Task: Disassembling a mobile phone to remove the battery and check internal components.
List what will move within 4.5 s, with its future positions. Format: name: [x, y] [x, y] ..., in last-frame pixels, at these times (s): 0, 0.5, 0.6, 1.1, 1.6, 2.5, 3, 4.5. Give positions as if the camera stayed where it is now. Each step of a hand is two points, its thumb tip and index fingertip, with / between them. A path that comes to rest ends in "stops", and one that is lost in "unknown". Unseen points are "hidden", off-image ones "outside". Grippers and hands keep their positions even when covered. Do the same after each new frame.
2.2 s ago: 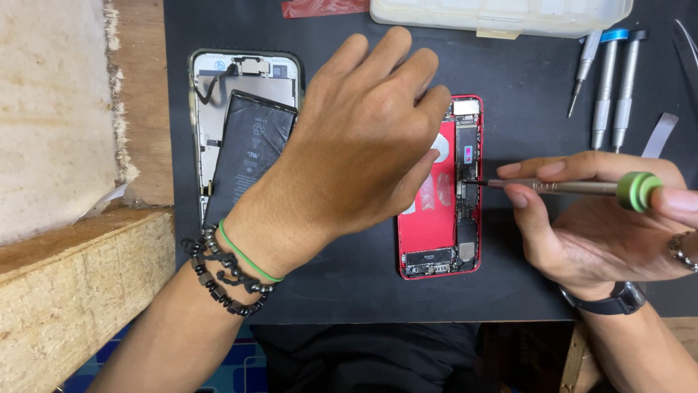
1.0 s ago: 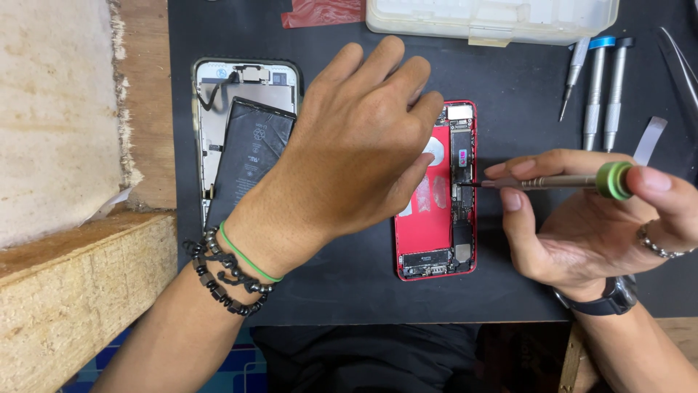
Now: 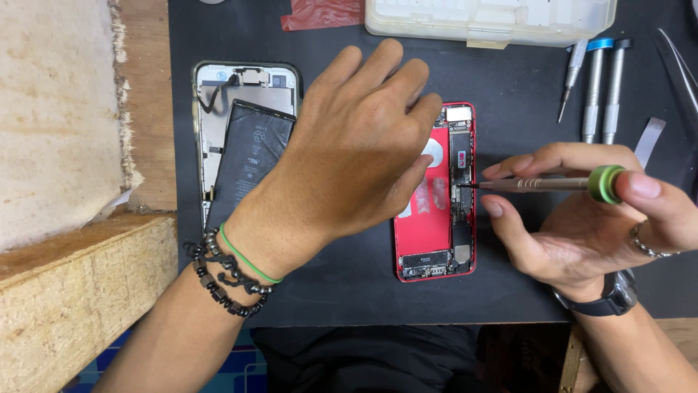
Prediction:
silver screwdriver with green cap: [551, 184] [553, 183] [557, 176] [562, 172] [558, 175] [583, 162] [605, 110] outside
left hand: [415, 147]/[402, 133] [413, 145]/[400, 134] [412, 144]/[400, 132] [412, 145]/[401, 134] [410, 141]/[399, 135] [413, 148]/[401, 134] [422, 150]/[401, 128] [402, 141]/[409, 117]
right hand: [487, 188]/[630, 190] [498, 175]/[631, 186] [506, 171]/[637, 175] [514, 173]/[653, 169] [512, 172]/[638, 175] [532, 161]/[687, 154] [558, 123]/outside outside

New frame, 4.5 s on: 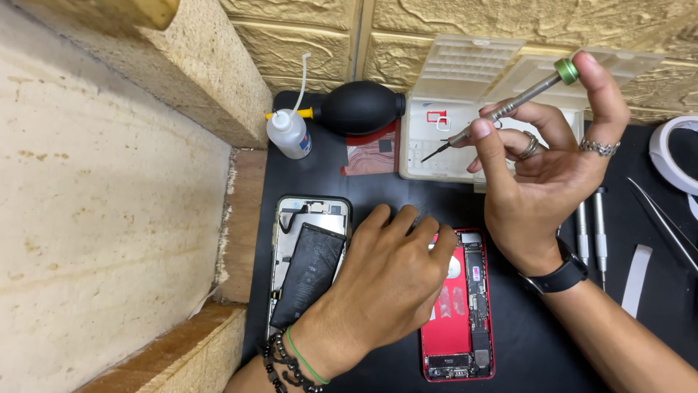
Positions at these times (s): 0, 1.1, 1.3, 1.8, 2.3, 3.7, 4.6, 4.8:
silver screwdriver with green cap: [504, 110] [487, 125] [485, 126] [490, 115] [492, 109] [529, 93] [585, 142] [653, 200]
left hand: [428, 267]/[433, 253] [430, 217]/[412, 163] [437, 218]/[417, 166] [448, 215]/[417, 164] [438, 198]/[413, 152] [408, 152]/[409, 163] [456, 241]/[426, 242] [463, 301]/[479, 267]
right hand: [481, 116]/[582, 65] [458, 134]/[561, 95] [454, 135]/[547, 99] [459, 121]/[555, 78] [464, 114]/[566, 68] [493, 93]/[624, 45] [536, 151]/outside [604, 199]/outside

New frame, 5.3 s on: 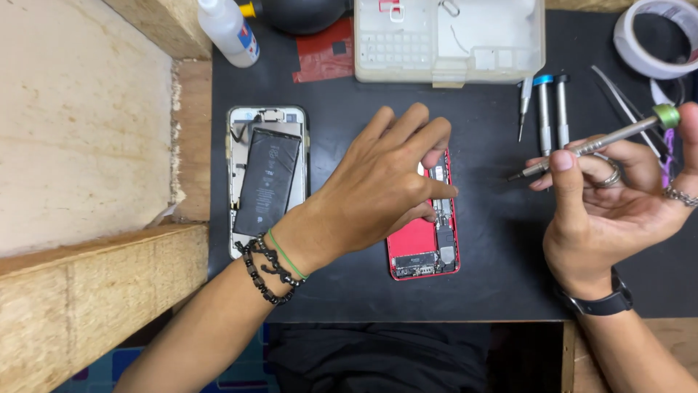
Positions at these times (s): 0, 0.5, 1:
left hand: [435, 213]/[457, 196] [446, 214]/[413, 197] [436, 196]/[419, 181]
right hand: [564, 144]/[693, 114] [560, 150]/[609, 154] [560, 152]/[678, 129]

